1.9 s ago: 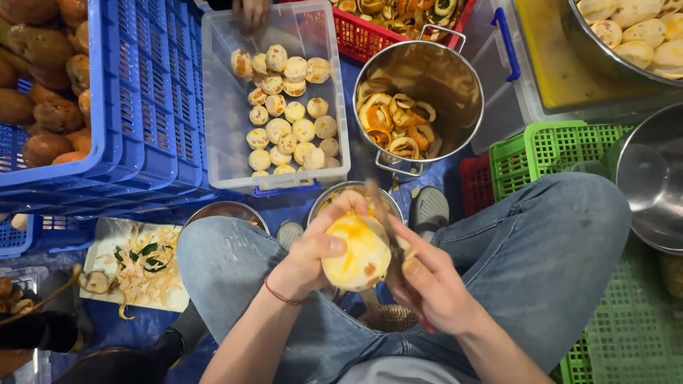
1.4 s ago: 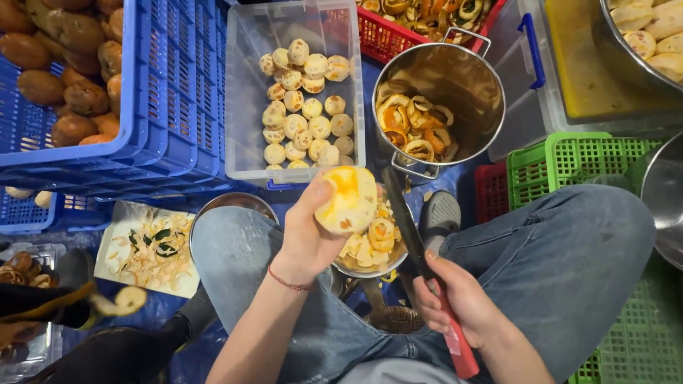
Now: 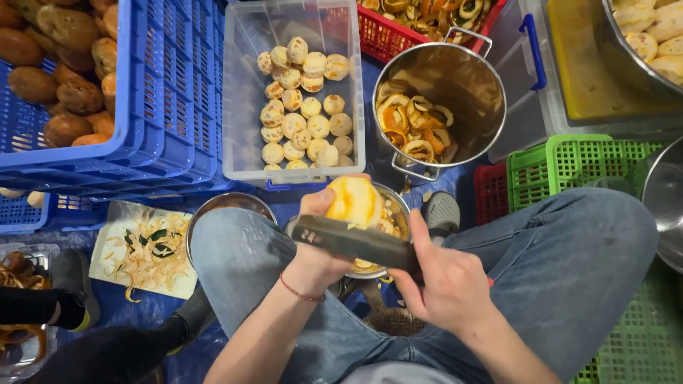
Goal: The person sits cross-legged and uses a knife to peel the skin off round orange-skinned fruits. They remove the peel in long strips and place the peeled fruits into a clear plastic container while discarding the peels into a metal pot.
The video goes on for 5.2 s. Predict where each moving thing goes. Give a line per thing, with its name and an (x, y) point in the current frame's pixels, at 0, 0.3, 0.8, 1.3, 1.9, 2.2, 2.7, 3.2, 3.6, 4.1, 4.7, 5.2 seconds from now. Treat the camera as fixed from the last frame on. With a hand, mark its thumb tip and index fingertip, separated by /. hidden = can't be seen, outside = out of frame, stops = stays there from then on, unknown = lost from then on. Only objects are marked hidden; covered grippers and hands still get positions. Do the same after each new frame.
red-handled knife: (382, 250) (386, 251) (381, 244) (380, 222) (421, 241) (409, 288) (382, 246) (380, 233) (384, 224) (399, 234) (389, 214) (371, 215)
pale yellow peeled fruit: (352, 207) (356, 215) (365, 238) (373, 220) (367, 222) (344, 193) (344, 189) (352, 187) (366, 194) (362, 206) (361, 218) (357, 203)
left hand: (331, 191)/(365, 181) (338, 207)/(373, 191) (371, 209)/(384, 209) (355, 202)/(381, 191) (361, 223)/(373, 187) (332, 181)/(335, 171) (321, 189)/(332, 153) (316, 184)/(339, 156) (333, 180)/(351, 158) (334, 185)/(358, 162) (347, 196)/(367, 173) (324, 179)/(368, 176)
right hand: (393, 268)/(417, 215) (401, 275)/(424, 219) (405, 275)/(400, 210) (404, 261)/(412, 201) (430, 272)/(421, 217) (412, 275)/(390, 286) (396, 278)/(418, 224) (392, 261)/(413, 210) (396, 252)/(418, 195) (422, 266)/(430, 203) (411, 241)/(390, 195) (394, 255)/(395, 202)

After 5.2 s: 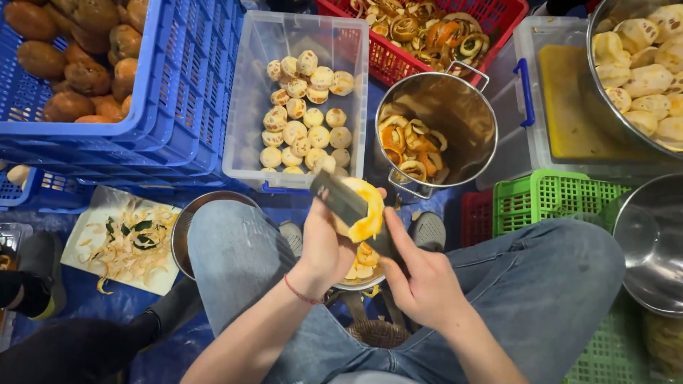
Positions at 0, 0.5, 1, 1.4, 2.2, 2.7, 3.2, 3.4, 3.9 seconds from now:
red-handled knife: (368, 222) (392, 258) (371, 253) (377, 250) (394, 240) (398, 305) (377, 264) (357, 241) (360, 239)
pale yellow peeled fruit: (355, 209) (362, 225) (366, 251) (363, 263) (383, 256) (349, 195) (341, 198) stops
left hand: (327, 183)/(369, 185) (354, 193)/(380, 185) (375, 211)/(394, 204) (373, 215)/(401, 223) (391, 258)/(405, 233) (323, 189)/(346, 170) (317, 182)/(343, 183) (312, 173)/(346, 185) (331, 172)/(361, 178)
right hand: (386, 262)/(392, 212) (406, 285)/(414, 224) (397, 282)/(398, 221) (404, 282)/(385, 230) (420, 279)/(419, 219) (391, 282)/(390, 294) (389, 299)/(408, 241) (364, 274)/(385, 221) (367, 270)/(389, 219)

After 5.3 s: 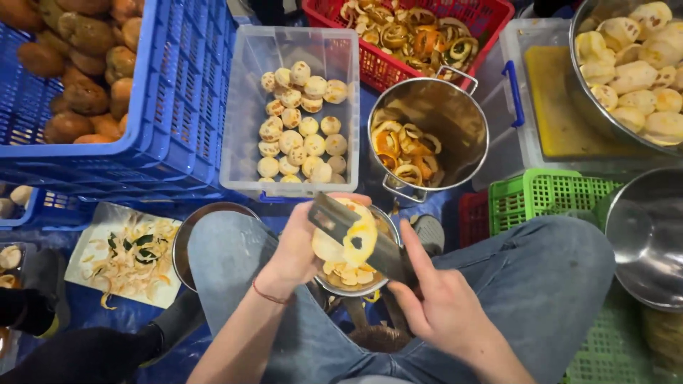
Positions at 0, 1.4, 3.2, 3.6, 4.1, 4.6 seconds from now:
red-handled knife: (382, 252) (421, 249) hidden (373, 159) (323, 148) (360, 152)
pale yellow peeled fruit: (341, 231) (351, 218) hidden hidden hidden hidden
round orange-skinned fruit: (91, 34) (91, 34) (91, 34) (79, 30) (58, 29) (261, 123)
left hand: (344, 212)/(368, 204) (332, 187)/(366, 204) (138, 11)/(154, 18) (107, 41)/(68, 47) (88, 26)/(56, 30) (225, 115)/(257, 103)
right hand: (394, 286)/(408, 225) (413, 265)/(418, 226) (477, 111)/(467, 96) (386, 183)/(374, 158) (325, 164)/(323, 134) (353, 146)/(351, 134)

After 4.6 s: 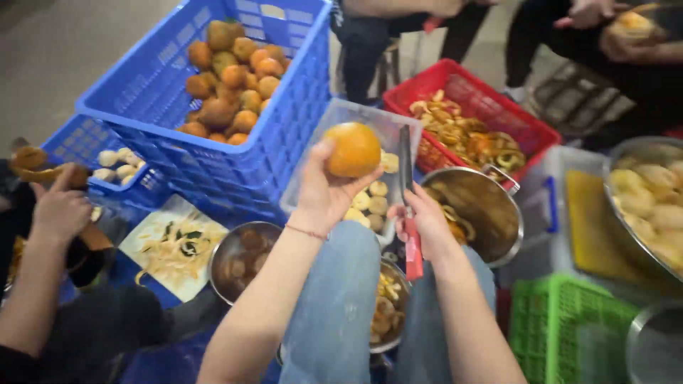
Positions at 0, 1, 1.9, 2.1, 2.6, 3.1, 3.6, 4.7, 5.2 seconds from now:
red-handled knife: (408, 197) (427, 291) (439, 311) (430, 291) (450, 303) (440, 345) (444, 307) (445, 314) (435, 360)
round orange-skinned fruit: (351, 150) (411, 247) (409, 286) (425, 314) (418, 293) (412, 331) (411, 309) (413, 309) (408, 332)
round cap of orange peel: hidden hidden hidden hidden hidden (412, 336) (447, 301) (443, 300) (394, 350)
left hand: (331, 139)/(347, 139) (372, 225)/(411, 227) (378, 259)/(411, 256) (400, 277)/(435, 275) (398, 271)/(407, 263) (375, 297)/(414, 286) (391, 285)/(392, 273) (401, 291)/(406, 275) (380, 321)/(405, 297)
right hand: (404, 190)/(402, 183) (445, 332)/(441, 295) (457, 348)/(459, 305) (454, 341)/(464, 286) (458, 319)/(449, 276) (452, 376)/(459, 317) (454, 333)/(431, 306) (455, 337)/(444, 292) outside/(452, 327)

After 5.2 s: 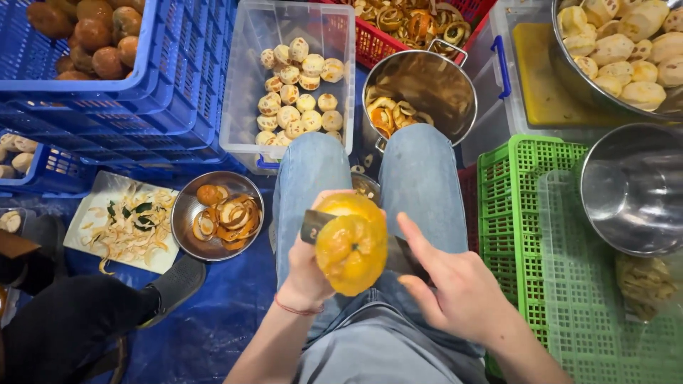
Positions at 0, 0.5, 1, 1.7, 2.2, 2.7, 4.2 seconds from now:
red-handled knife: (393, 254) (376, 254) (395, 233) (430, 141) (379, 258) (371, 265) (396, 257)
round orange-skinned fruit: (348, 229) (361, 257) (318, 218) (331, 226) (338, 215) (344, 227) (360, 263)
round cap of orange peel: (351, 254) (375, 283) (383, 244) hidden hidden hidden hidden
left hand: (324, 228)/(351, 200) (353, 262)/(382, 230) (306, 208)/(322, 201) (316, 221)/(333, 211) (320, 218)/(319, 187) (325, 231)/(339, 195) (359, 254)/(383, 222)
right hand: (405, 279)/(405, 220) (408, 280)/(387, 221) (406, 242)/(390, 209) (427, 124)/(437, 154) (391, 285)/(405, 222) (393, 288)/(399, 226) (425, 278)/(397, 225)

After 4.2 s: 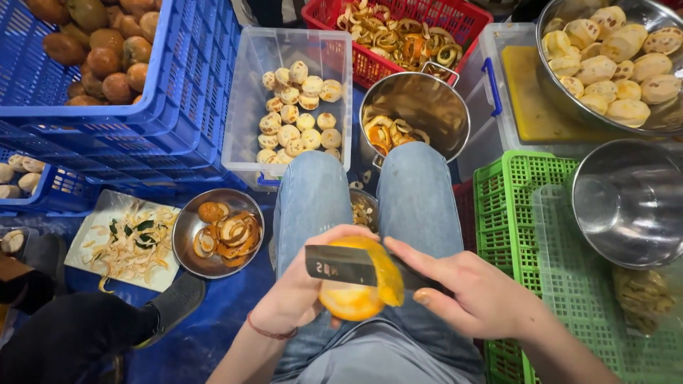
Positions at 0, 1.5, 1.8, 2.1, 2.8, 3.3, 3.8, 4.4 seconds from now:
red-handled knife: (390, 273) (397, 233) (385, 266) (377, 277) (380, 278) (382, 251) (388, 254) (391, 243)
round orange-skinned fruit: (354, 279) (333, 241) (337, 231) (342, 244) (361, 272) (364, 264) (364, 249) (366, 259)
left hand: (352, 271)/(377, 238) (319, 235)/(329, 208) (313, 225)/(331, 202) (340, 244)/(348, 209) (352, 285)/(380, 234) (361, 265)/(362, 223) (360, 260)/(364, 231) (365, 259)/(372, 236)
right hand: (418, 293)/(391, 241) (410, 256)/(407, 205) (402, 293)/(413, 232) (402, 298)/(403, 236) (419, 305)/(404, 241) (426, 283)/(403, 229) (424, 288)/(420, 229) (422, 272)/(401, 222)

